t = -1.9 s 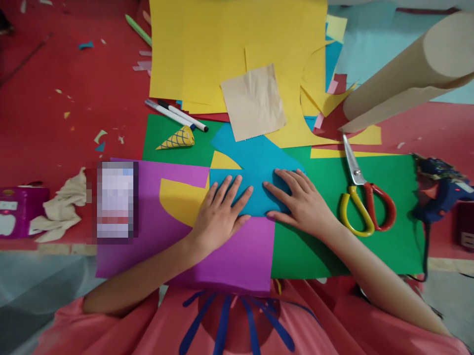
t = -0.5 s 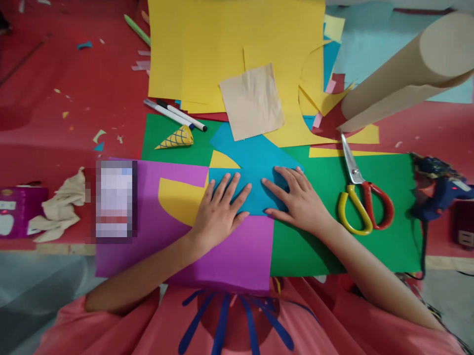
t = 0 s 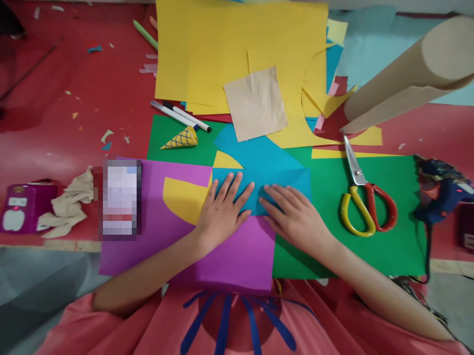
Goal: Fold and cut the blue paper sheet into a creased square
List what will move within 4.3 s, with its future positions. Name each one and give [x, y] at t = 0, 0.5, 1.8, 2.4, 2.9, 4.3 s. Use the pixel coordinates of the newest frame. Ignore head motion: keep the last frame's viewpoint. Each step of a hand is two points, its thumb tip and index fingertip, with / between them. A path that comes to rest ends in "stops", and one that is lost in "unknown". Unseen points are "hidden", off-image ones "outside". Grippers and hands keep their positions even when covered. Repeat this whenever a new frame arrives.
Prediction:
blue square paper sheet: [260, 191] [261, 192] [266, 198] [252, 185] [258, 190] [252, 187]
left hand: [249, 209]/[254, 183] [245, 207]/[252, 184] [213, 206]/[217, 183] [248, 222]/[243, 175] [261, 224]/[247, 166] [196, 191]/[209, 177]
right hand: [265, 217]/[259, 200] [277, 233]/[269, 221] [304, 203]/[310, 209] [302, 258]/[272, 227] [252, 200]/[275, 209] [306, 204]/[293, 188]

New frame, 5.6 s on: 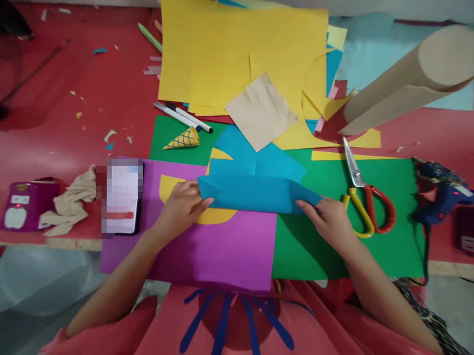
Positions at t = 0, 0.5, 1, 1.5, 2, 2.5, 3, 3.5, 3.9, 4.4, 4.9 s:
left hand: [213, 199]/[201, 210] [246, 205]/[263, 189] [254, 204]/[265, 186] [253, 200]/[261, 177] [254, 199]/[261, 176] unknown
right hand: [297, 201]/[309, 217] [289, 186]/[307, 202] [270, 198]/[265, 178] [268, 197]/[265, 177] [269, 196]/[266, 176] [269, 195]/[266, 174] [268, 194]/[265, 173] [268, 194]/[266, 173] [268, 211]/[261, 202] [269, 220]/[261, 209] [291, 223]/[283, 210]

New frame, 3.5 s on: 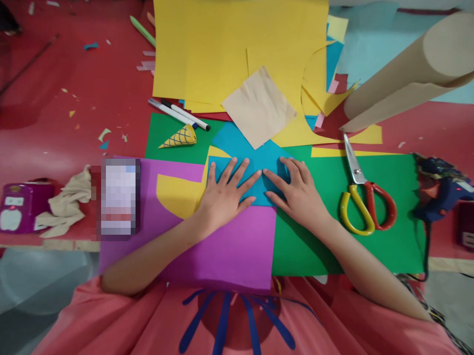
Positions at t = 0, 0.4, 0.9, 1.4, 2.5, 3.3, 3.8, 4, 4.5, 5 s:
blue square paper sheet: [257, 182] [257, 182] [258, 182] [256, 182] [254, 183] [264, 172] [251, 176] [250, 177] [247, 180] [254, 190]
left hand: [253, 196]/[260, 172] [254, 197]/[259, 170] [254, 199]/[259, 170] [249, 198]/[250, 167] [208, 198]/[201, 168] [216, 199]/[215, 167] [224, 206]/[218, 175] [220, 201]/[212, 170] [224, 198]/[231, 192] [209, 201]/[216, 205]
right hand: [267, 192]/[265, 171] [266, 209]/[260, 200] [268, 219]/[260, 208] [290, 222]/[282, 209] [306, 219]/[303, 208] [302, 200]/[294, 190] [279, 218]/[269, 212] [275, 217]/[285, 226] [274, 226]/[276, 228] [306, 208]/[313, 196]

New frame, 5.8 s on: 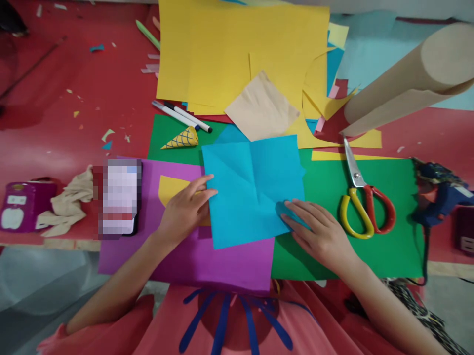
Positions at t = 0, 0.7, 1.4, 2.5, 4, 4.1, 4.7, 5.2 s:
left hand: [208, 198]/[219, 192] [210, 211]/[234, 202] [208, 213]/[218, 208] [262, 197]/[267, 175] [263, 190]/[267, 164] [263, 190]/[267, 164] unknown
right hand: [292, 227]/[282, 218] [266, 250]/[251, 236] [296, 225]/[282, 217] [291, 199]/[291, 201] [278, 214]/[270, 200] [271, 222]/[261, 209] [284, 235]/[276, 217] [303, 232]/[303, 217]

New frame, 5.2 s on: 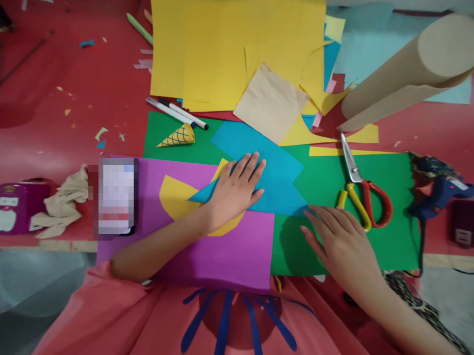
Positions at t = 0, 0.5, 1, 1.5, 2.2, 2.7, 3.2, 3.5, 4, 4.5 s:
blue square paper sheet: [258, 187] [259, 186] [258, 183] [258, 183] [257, 183] [256, 219] [269, 202] [269, 183] [259, 175] [260, 151]
right hand: [301, 228]/[301, 213] [260, 232]/[253, 208] [261, 231]/[254, 208] [261, 232]/[255, 208] [318, 231]/[320, 230] [278, 215]/[287, 219] [286, 187]/[299, 193] [289, 161]/[306, 175] [312, 135]/[316, 151] [316, 138]/[328, 115]

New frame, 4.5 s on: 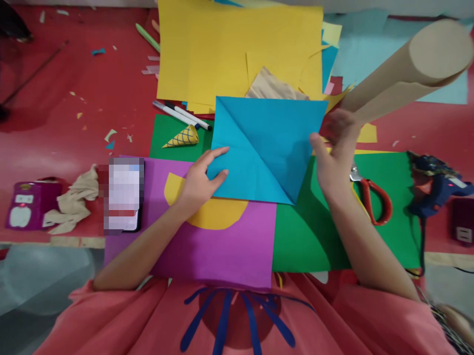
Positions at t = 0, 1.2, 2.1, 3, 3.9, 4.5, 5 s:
blue square paper sheet: [261, 151] [254, 152] [270, 148] [275, 161] stops
left hand: [226, 168]/[228, 149] [227, 171]/[237, 160] [244, 183]/[251, 157] [251, 190]/[259, 168] [235, 197]/[247, 186] [244, 206]/[247, 194] [248, 199]/[257, 184]
right hand: [314, 137]/[326, 115] [249, 194]/[248, 168] [250, 190]/[251, 161] [271, 178]/[260, 163] [267, 177]/[259, 166] [268, 178]/[256, 169] [270, 178]/[258, 177]

